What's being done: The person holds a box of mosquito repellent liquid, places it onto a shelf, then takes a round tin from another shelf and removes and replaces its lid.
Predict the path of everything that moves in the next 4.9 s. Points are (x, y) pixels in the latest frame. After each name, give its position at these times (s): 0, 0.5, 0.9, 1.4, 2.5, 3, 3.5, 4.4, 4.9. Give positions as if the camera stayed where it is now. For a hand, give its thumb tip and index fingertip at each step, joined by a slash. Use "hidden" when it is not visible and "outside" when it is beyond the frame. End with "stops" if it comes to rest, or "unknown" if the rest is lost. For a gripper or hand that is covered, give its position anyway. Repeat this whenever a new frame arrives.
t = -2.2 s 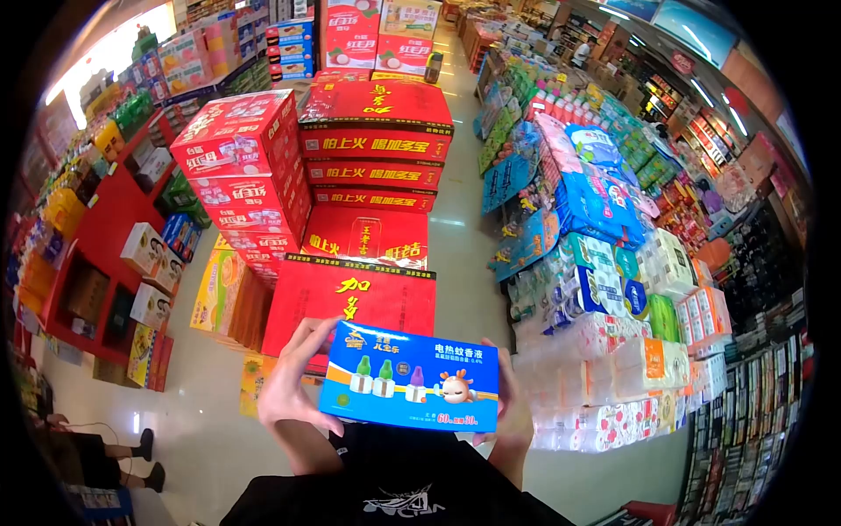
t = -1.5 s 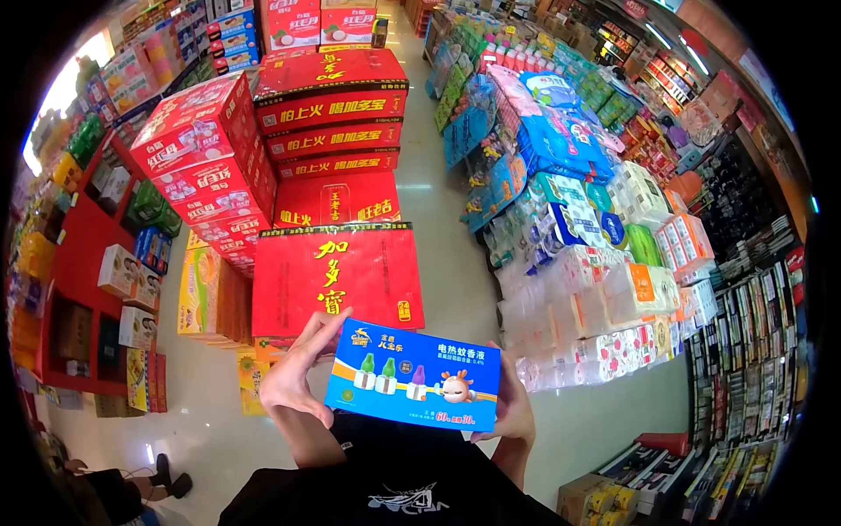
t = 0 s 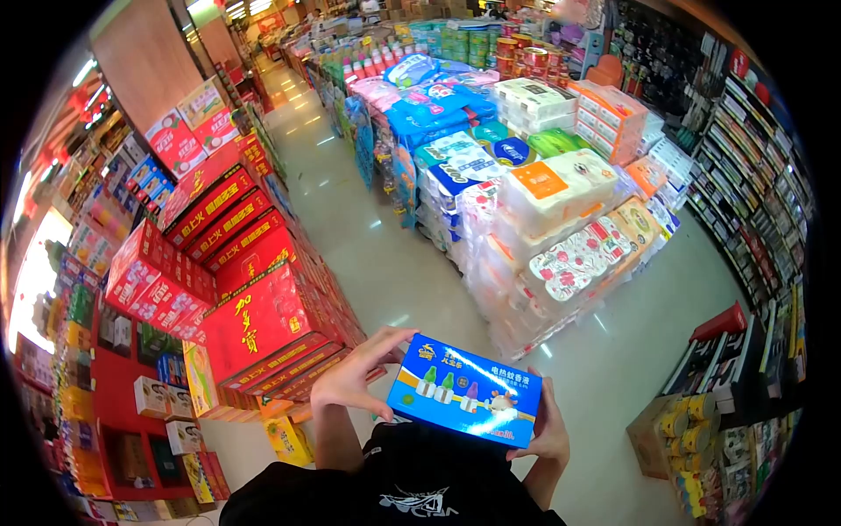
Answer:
blue box of mosquito repellent liquid: (465, 391) (536, 408) (563, 398) (611, 361) (572, 339) (611, 381) (640, 448) outside (670, 521)
left hand: (394, 422)/(415, 330) (473, 435)/(494, 353) (514, 410)/(538, 338) (574, 333)/(597, 296) (547, 276)/(581, 284) (602, 321)/(624, 325) (643, 397)/(657, 388) (635, 505)/(664, 492) (687, 485)/(700, 489)
right hand: (505, 459)/(528, 370) (561, 469)/(589, 391) (569, 465)/(604, 402) (575, 449)/(625, 407) (537, 396)/(598, 408) (576, 439)/(618, 448) (606, 504)/(633, 504) outside outside

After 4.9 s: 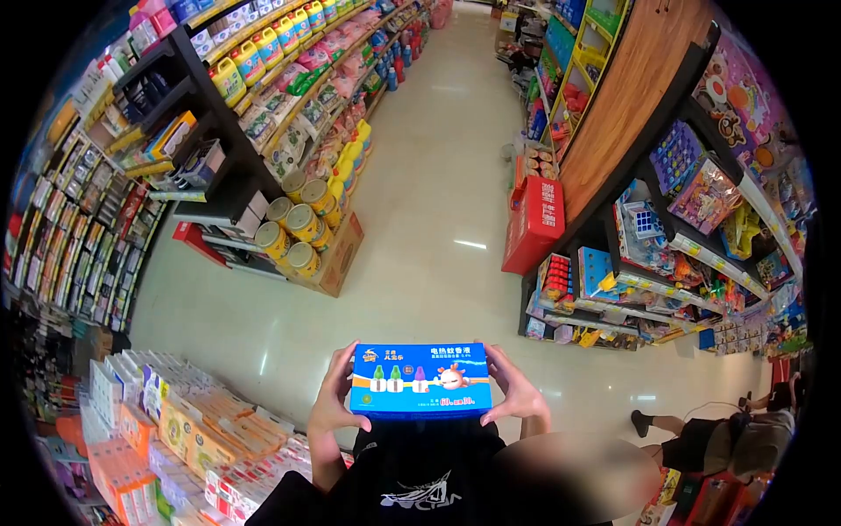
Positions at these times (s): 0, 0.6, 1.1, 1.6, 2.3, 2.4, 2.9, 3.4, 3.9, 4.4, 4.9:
blue box of mosquito repellent liquid: (420, 380) (326, 335) (351, 300) (416, 235) (486, 157) (481, 141) (422, 101) (397, 88) (404, 90) (412, 91) (396, 81)
left hand: (373, 434)/(355, 342) (279, 378)/(278, 303) (297, 328)/(314, 258) (356, 247)/(386, 191) (428, 134)/(477, 119) (422, 117)/(476, 105) (367, 83)/(405, 83) (344, 87)/(373, 79) (345, 79)/(379, 78) (361, 75)/(389, 79) (354, 74)/(371, 77)
right hand: (479, 425)/(480, 342) (377, 384)/(387, 310) (391, 355)/(415, 288) (443, 294)/(474, 238) (480, 213)/(536, 190) (474, 192)/(538, 180) (409, 133)/(482, 142) (391, 107)/(449, 121) (415, 118)/(454, 130) (428, 122)/(454, 130) (397, 99)/(438, 112)

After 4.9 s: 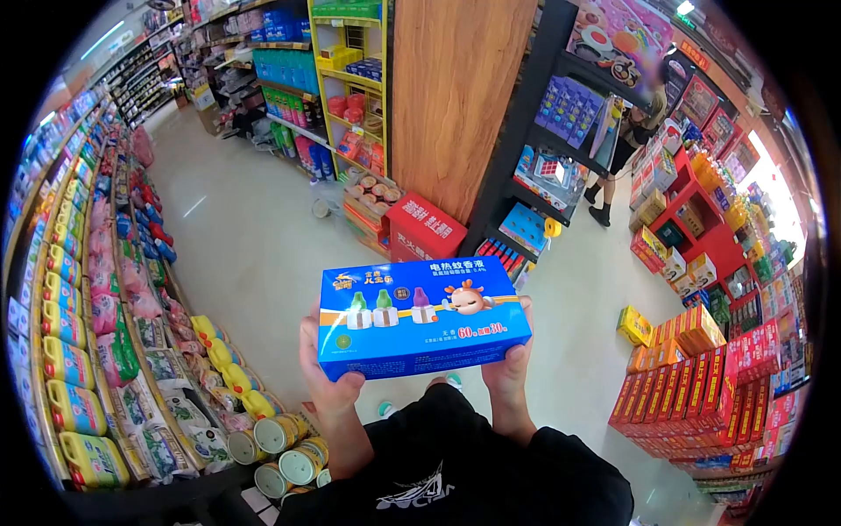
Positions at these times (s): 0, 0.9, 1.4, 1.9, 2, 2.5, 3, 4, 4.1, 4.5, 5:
blue box of mosquito repellent liquid: (423, 317) (418, 308) (415, 297) (394, 276) (391, 269) (348, 296) (316, 260) (295, 145) (290, 145) (241, 130) (199, 137)
left hand: (355, 375)/(332, 335) (352, 367)/(315, 335) (353, 356)/(320, 327) (325, 343)/(297, 303) (322, 336)/(293, 295) (291, 372)/(264, 324) (277, 314)/(258, 284) (266, 162)/(248, 165) (263, 160)/(245, 163) (216, 142)/(205, 144) (179, 150)/(171, 154)
right hand: (521, 350)/(509, 301) (506, 346)/(494, 291) (505, 321)/(493, 291) (497, 310)/(474, 265) (498, 298)/(475, 247) (425, 352)/(445, 273) (384, 282)/(396, 230) (330, 153)/(336, 134) (327, 153)/(331, 135) (270, 135)/(282, 119) (219, 137)/(228, 123)

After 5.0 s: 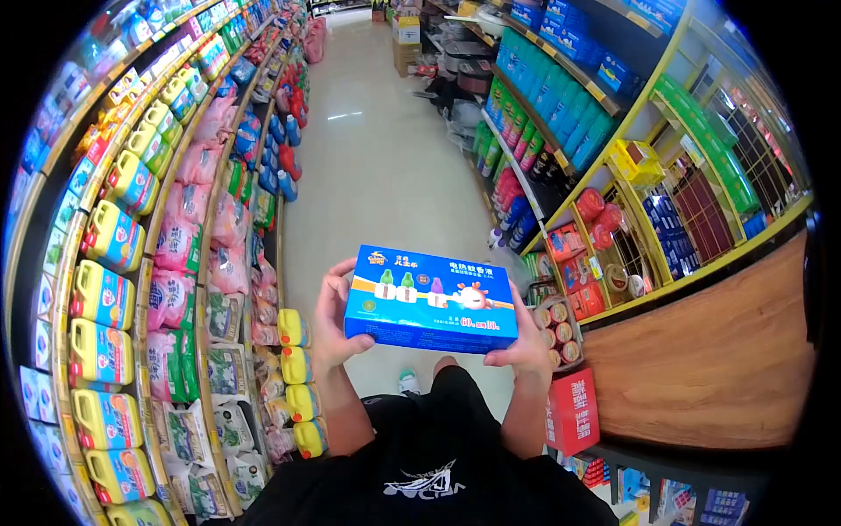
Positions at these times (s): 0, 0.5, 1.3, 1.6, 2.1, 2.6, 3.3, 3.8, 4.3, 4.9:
blue box of mosquito repellent liquid: (431, 299) (454, 196) (486, 115) (483, 90) (448, 56) (459, 52) (502, 15) (515, 5) stops
left hand: (377, 337)/(347, 292) (416, 205)/(391, 183) (463, 104)/(448, 92) (458, 77)/(447, 68) (422, 53)/(414, 43) (437, 50)/(429, 43) (489, 8)/(483, 7) outside (507, 2)/outside (513, 3)/outside
right hand: (481, 364)/(497, 273) (493, 236)/(508, 192) (512, 133)/(521, 124) (498, 102)/(516, 103) (469, 56)/(485, 63) (468, 52)/(492, 49) (512, 24)/(518, 14) (525, 17)/(525, 6) (523, 20)/(522, 9) (520, 17)/(529, 9)

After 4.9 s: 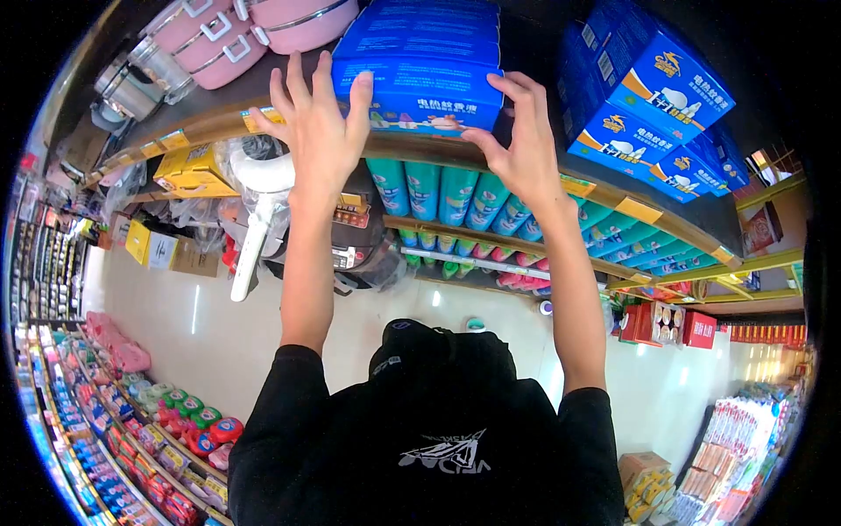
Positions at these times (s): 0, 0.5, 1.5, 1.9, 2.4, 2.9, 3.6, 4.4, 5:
left hand: (371, 82)/(324, 57) (376, 73)/(332, 48) (530, 398)/(546, 396) (589, 446)/(593, 441) (612, 445)/(613, 447) (633, 441)/(634, 439) (666, 435)/(668, 428) (682, 440)/(683, 431) (686, 408)/(686, 400)
right hand: (473, 132)/(497, 78) (473, 136)/(499, 73) (530, 433)/(512, 438) (565, 458)/(562, 456) (593, 474)/(600, 471) (627, 478)/(629, 475) (659, 451)/(661, 444) (681, 444)/(683, 435) (686, 421)/(687, 413)

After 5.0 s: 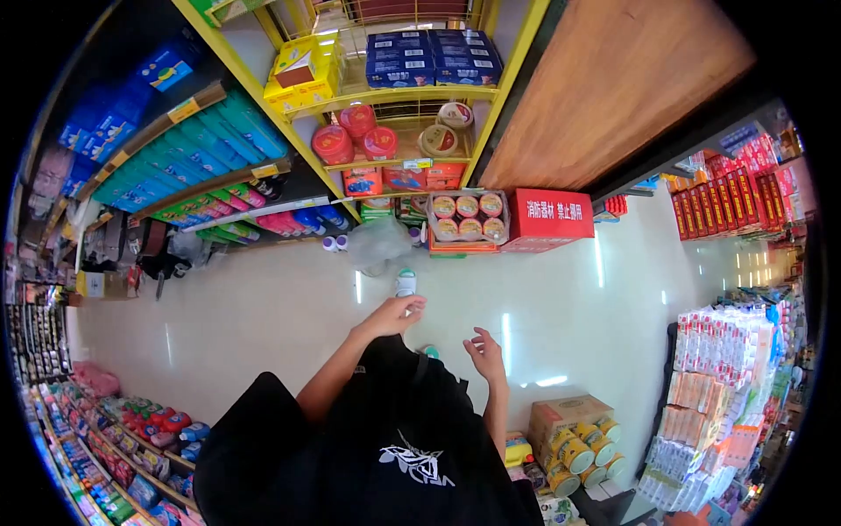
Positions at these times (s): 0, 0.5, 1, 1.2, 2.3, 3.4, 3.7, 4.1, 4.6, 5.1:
round red tin: (332, 145) (332, 145) (332, 145) (339, 149) (415, 218) (634, 321) (649, 322) (679, 308) (698, 301) (723, 298)
left hand: (419, 316)/(423, 302) (359, 196)/(354, 188) (326, 143)/(324, 151) (328, 146)/(329, 155) (394, 228)/(398, 230) (628, 312)/(621, 309) (652, 309)/(642, 308) (683, 295)/(673, 296) (700, 287)/(690, 289) (726, 287)/(718, 288)
right hand: (465, 342)/(476, 330) (406, 219)/(410, 208) (342, 142)/(349, 136) (341, 141)/(349, 137) (429, 225)/(430, 212) (634, 337)/(637, 343) (646, 336)/(648, 342) (677, 323)/(678, 328) (700, 312)/(699, 315) (725, 308)/(722, 309)

